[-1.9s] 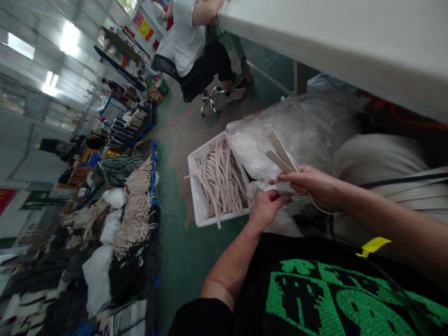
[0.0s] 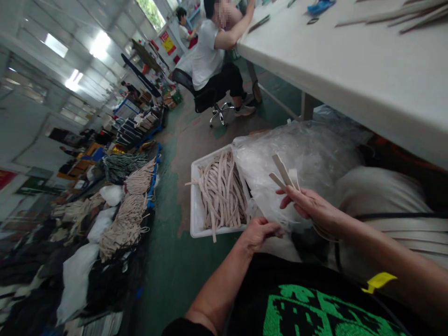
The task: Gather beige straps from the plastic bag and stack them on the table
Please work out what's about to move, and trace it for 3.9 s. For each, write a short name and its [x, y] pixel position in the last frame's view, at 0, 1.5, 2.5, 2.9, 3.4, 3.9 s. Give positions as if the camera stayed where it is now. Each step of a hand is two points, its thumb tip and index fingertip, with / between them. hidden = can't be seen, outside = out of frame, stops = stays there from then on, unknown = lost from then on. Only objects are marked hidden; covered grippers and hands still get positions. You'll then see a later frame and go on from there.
bundle of beige straps: [288, 180] [283, 194] [284, 194] [278, 198] [280, 196] [283, 196]
clear plastic sleeve: [279, 224] [263, 205] [236, 203] [242, 202] [246, 201] [248, 197]
left hand: [280, 223]/[278, 225] [263, 202]/[264, 205] [262, 205]/[262, 207] [265, 205]/[265, 206] [264, 203]/[262, 206] [264, 200]/[259, 203]
right hand: [283, 187]/[279, 200] [273, 205]/[279, 208] [281, 213]/[290, 217] [280, 213]/[285, 214] [278, 213]/[281, 214] [280, 214]/[287, 217]

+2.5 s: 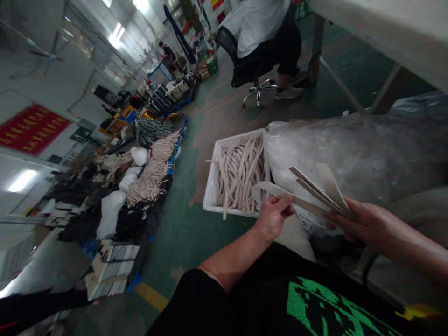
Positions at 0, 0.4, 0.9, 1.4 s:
bundle of beige straps: [328, 194] [317, 197] [321, 195] [326, 195]
clear plastic sleeve: [265, 189] [272, 191] [276, 190] [280, 187]
right hand: [317, 213]/[324, 220] [315, 212]/[319, 216] [314, 212]/[314, 214] [317, 213]/[322, 219]

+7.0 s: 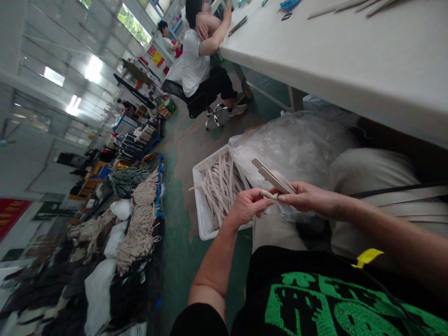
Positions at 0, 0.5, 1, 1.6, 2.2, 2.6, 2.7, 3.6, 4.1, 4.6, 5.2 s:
bundle of beige straps: [277, 179] [287, 168] [286, 168] [278, 168] [273, 177] [270, 189] [268, 192] [269, 193] [270, 199] [275, 199] [277, 189]
clear plastic sleeve: [270, 195] [273, 208] [272, 222] [248, 209] [207, 201] [232, 198] [234, 196] [238, 193] [244, 194] [255, 198] [244, 203]
left hand: [275, 202]/[273, 199] [266, 227]/[267, 221] [266, 251]/[262, 250] [235, 211]/[236, 215] [211, 189]/[214, 191] [236, 192]/[240, 193] [236, 191]/[241, 192] [239, 191]/[243, 193] [251, 188]/[252, 194] [259, 192]/[261, 198] [254, 191]/[258, 198]
right hand: [276, 198]/[268, 198] [280, 189]/[279, 185] [279, 189]/[280, 184] [280, 178]/[282, 192] [278, 184]/[279, 194] [274, 195]/[281, 207] [274, 198]/[283, 211] [273, 202]/[281, 212] [273, 203]/[284, 216] [276, 212]/[268, 204] [278, 199]/[283, 203]

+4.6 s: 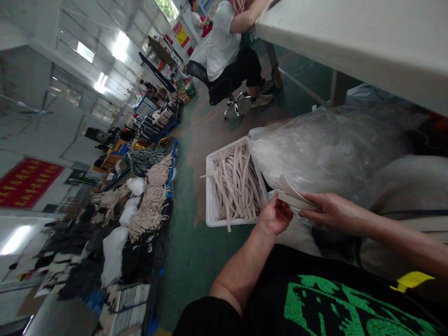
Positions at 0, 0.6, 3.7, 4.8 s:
bundle of beige straps: [298, 199] [302, 190] hidden [296, 199]
beige strap: hidden [285, 197] [279, 195] [273, 190]
clear plastic sleeve: [273, 195] [260, 198] [261, 189] [262, 194]
left hand: [279, 189]/[281, 196] [274, 188]/[276, 195] [287, 196]/[289, 201] [289, 197]/[288, 200]
right hand: [297, 213]/[287, 203] [301, 200]/[305, 205] unknown

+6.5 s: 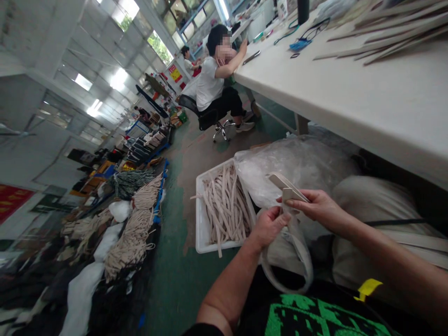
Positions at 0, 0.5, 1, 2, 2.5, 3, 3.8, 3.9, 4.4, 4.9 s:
bundle of beige straps: [290, 189] [314, 171] [311, 173] [302, 178] [301, 177] [297, 179] [288, 186] [288, 185] [292, 183] [282, 193]
beige strap: [298, 257] [285, 216] [195, 241] hidden hidden hidden hidden hidden hidden hidden
clear plastic sleeve: [298, 257] [285, 216] [195, 241] hidden hidden hidden hidden hidden hidden hidden
clear plastic sleeve: hidden hidden hidden [264, 216] [266, 218] [248, 203] [274, 216] [275, 216] [273, 229] [251, 223]
left hand: [289, 216]/[294, 216] [280, 240]/[276, 239] [184, 230]/[191, 224] [260, 213]/[260, 213] [263, 215]/[264, 217] [240, 198]/[243, 203] [273, 229]/[273, 223] [272, 232]/[272, 227] [267, 258]/[261, 258] [236, 217]/[236, 223]
right hand: [284, 201]/[280, 202] [301, 181]/[297, 186] [296, 182]/[294, 190] [289, 185]/[289, 194] [288, 186]/[290, 195] [286, 189]/[287, 197] [277, 200]/[283, 203] [277, 200]/[284, 203] [280, 197]/[287, 198] unknown

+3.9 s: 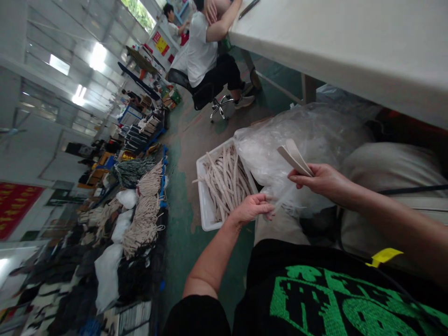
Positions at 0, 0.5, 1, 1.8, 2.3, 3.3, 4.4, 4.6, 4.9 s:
bundle of beige straps: [296, 160] [301, 156] [290, 168] [272, 187] [276, 187] [277, 190] [280, 193] [281, 198] [277, 200]
clear plastic sleeve: [281, 193] [279, 206] [256, 202] [240, 186] [247, 186] [245, 187] [256, 193] [257, 197] [246, 206]
left hand: [279, 209]/[278, 204] [273, 234]/[266, 233] [239, 197]/[240, 202] [233, 186]/[237, 187] [245, 182]/[247, 188] [248, 182]/[250, 187] [263, 189]/[264, 193] [261, 195]/[262, 199] [257, 203]/[259, 204]

